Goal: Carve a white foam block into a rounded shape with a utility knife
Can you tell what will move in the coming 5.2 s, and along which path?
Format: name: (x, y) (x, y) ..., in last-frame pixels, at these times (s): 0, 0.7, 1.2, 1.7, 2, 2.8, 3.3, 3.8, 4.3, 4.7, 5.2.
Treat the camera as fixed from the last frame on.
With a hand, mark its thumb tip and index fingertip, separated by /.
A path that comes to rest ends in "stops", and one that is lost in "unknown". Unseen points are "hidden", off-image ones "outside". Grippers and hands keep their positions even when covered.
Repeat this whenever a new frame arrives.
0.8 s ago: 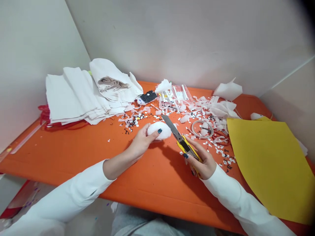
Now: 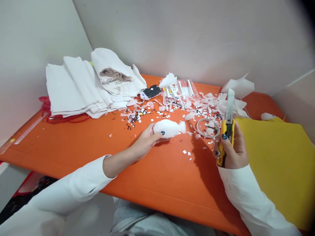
yellow utility knife: (227, 129) (213, 132) (210, 133) (208, 134) (207, 134) (206, 134) (200, 125) (201, 136) (205, 134) (200, 137) (200, 138)
left hand: (166, 132)/(166, 125) (163, 135)/(165, 135) (159, 132)/(163, 136) (158, 136)/(159, 141) (157, 135)/(158, 142) (158, 141)/(153, 145) (178, 141)/(176, 143) (180, 145)/(180, 149) (184, 158)/(177, 166) (179, 160)/(188, 170) (183, 164)/(191, 171)
right hand: (220, 137)/(235, 121) (210, 139)/(219, 123) (207, 140)/(214, 124) (204, 141)/(212, 125) (204, 141)/(212, 125) (207, 140)/(211, 126) (208, 137)/(204, 123) (201, 154)/(191, 136) (198, 159)/(195, 138) (196, 154)/(193, 139) (196, 155)/(193, 140)

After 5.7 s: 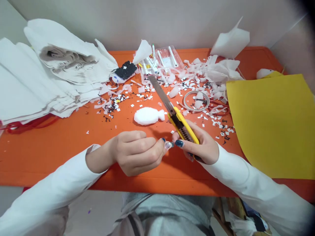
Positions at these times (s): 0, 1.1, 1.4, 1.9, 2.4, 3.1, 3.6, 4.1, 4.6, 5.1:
white fish-shaped foam piece: (148, 116) (148, 116) (148, 116) (148, 116) (148, 116) (148, 116) (148, 116) (148, 116) (146, 116) (143, 121)
yellow utility knife: (177, 119) (176, 119) (175, 119) (175, 120) (186, 115) (183, 116) (183, 116) (182, 116) (184, 115) (186, 115)
left hand: (161, 147)/(167, 160) (162, 150)/(173, 161) (168, 153)/(164, 165) (166, 159)/(165, 166) (137, 115)/(142, 118) (124, 116)/(129, 131) (124, 104)/(127, 108) (127, 109)/(126, 116) (146, 125)/(146, 110) (128, 111)/(133, 117)
right hand: (176, 141)/(172, 125) (175, 142)/(172, 128) (176, 141)/(173, 129) (174, 143)/(172, 129) (181, 128)/(179, 119) (181, 127)/(180, 118) (181, 127)/(179, 120) (180, 127)/(177, 118) (184, 126)/(180, 117) (186, 125)/(182, 115)

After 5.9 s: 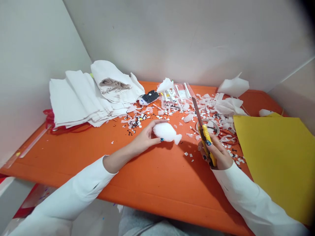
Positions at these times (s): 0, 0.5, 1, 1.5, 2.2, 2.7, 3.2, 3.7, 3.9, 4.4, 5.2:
white fish-shaped foam piece: (166, 132) (170, 137) (168, 133) (170, 134) (169, 135) (169, 135) (165, 132) (168, 137) (166, 136) (167, 136) (167, 139)
yellow utility knife: (204, 134) (198, 136) (184, 147) (197, 138) (182, 150) (183, 147) (187, 144) (182, 141) (186, 143) (183, 140) (185, 144)
left hand: (164, 141)/(168, 123) (167, 142)/(169, 126) (166, 142)/(166, 133) (167, 140)/(169, 130) (166, 142)/(170, 135) (166, 138)/(166, 139) (164, 138)/(164, 134) (165, 140)/(166, 137) (164, 140)/(166, 137) (167, 140)/(167, 137) (165, 142)/(168, 140)
right hand: (206, 141)/(202, 133) (204, 146)/(195, 136) (187, 162)/(185, 147) (204, 148)/(196, 137) (193, 159)/(185, 146) (194, 156)/(186, 143) (195, 152)/(189, 141) (193, 151)/(188, 141) (194, 152)/(189, 141) (195, 151)/(189, 141) (195, 153)/(189, 144)

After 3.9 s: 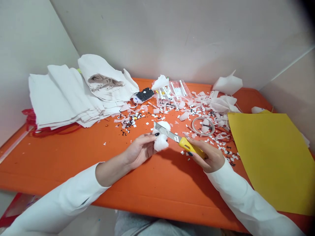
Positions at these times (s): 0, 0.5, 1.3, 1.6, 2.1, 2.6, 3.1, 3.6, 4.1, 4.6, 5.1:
white fish-shaped foam piece: (162, 136) (163, 136) (163, 139) (159, 140) (158, 142) (159, 141) (165, 146) (171, 153) (158, 145) (160, 139) (163, 139)
yellow utility knife: (182, 142) (180, 139) (182, 143) (179, 144) (180, 144) (186, 132) (192, 133) (191, 133) (194, 125) (191, 133) (185, 151)
left hand: (160, 139)/(162, 136) (163, 140)/(163, 137) (161, 142)/(165, 140) (163, 135)/(165, 139) (162, 136)/(163, 141) (162, 135)/(164, 142) (172, 145)/(165, 137) (176, 154)/(167, 146) (163, 136)/(167, 140) (160, 131)/(163, 134) (163, 140)/(162, 140)
right hand: (191, 151)/(186, 140) (191, 149)/(185, 140) (192, 152)/(186, 142) (190, 155)/(183, 143) (189, 152)/(182, 142) (193, 144)/(189, 132) (189, 150)/(189, 138) (186, 151)/(190, 140) (193, 139)/(196, 128) (195, 146)/(192, 135) (195, 148)/(185, 146)

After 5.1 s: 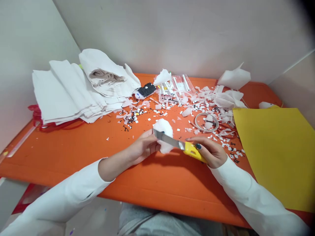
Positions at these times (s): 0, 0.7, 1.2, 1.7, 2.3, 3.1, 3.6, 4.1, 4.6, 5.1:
white fish-shaped foam piece: (164, 135) (163, 135) (162, 139) (162, 143) (163, 137) (163, 135) (164, 137) (163, 136) (162, 137) (161, 140)
yellow utility knife: (187, 147) (194, 129) (194, 131) (194, 132) (184, 148) (183, 142) (181, 140) (190, 140) (182, 147) (180, 144)
left hand: (164, 136)/(164, 136) (166, 136)/(166, 132) (160, 150)/(167, 140) (157, 153)/(168, 145) (163, 136)/(160, 153) (165, 135)/(166, 143) (165, 140)/(164, 143) (167, 137)/(167, 137) (163, 130)/(162, 145) (166, 136)/(164, 141)
right hand: (197, 145)/(186, 142) (199, 141)/(194, 131) (199, 141)/(194, 131) (199, 142)/(194, 131) (190, 158)/(185, 144) (189, 153)/(185, 141) (188, 153)/(185, 141) (194, 150)/(192, 138) (189, 157)/(185, 145) (186, 154)/(182, 143)

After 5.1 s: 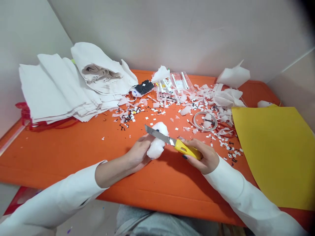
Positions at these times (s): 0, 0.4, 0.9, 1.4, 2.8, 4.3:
white fish-shaped foam piece: (158, 140) (156, 140) (158, 139) (157, 140) (171, 146) (175, 148)
yellow utility knife: (178, 144) (179, 142) (178, 141) (177, 139) (187, 130) (184, 135)
left hand: (164, 136)/(161, 141) (161, 137)/(160, 141) (162, 135)/(162, 139) (164, 135)/(163, 143) (170, 143)/(169, 138) (173, 150)/(172, 150)
right hand: (184, 154)/(180, 143) (184, 152)/(180, 141) (184, 153)/(182, 142) (184, 152)/(180, 140) (181, 147)/(186, 131) (180, 153)/(186, 135)

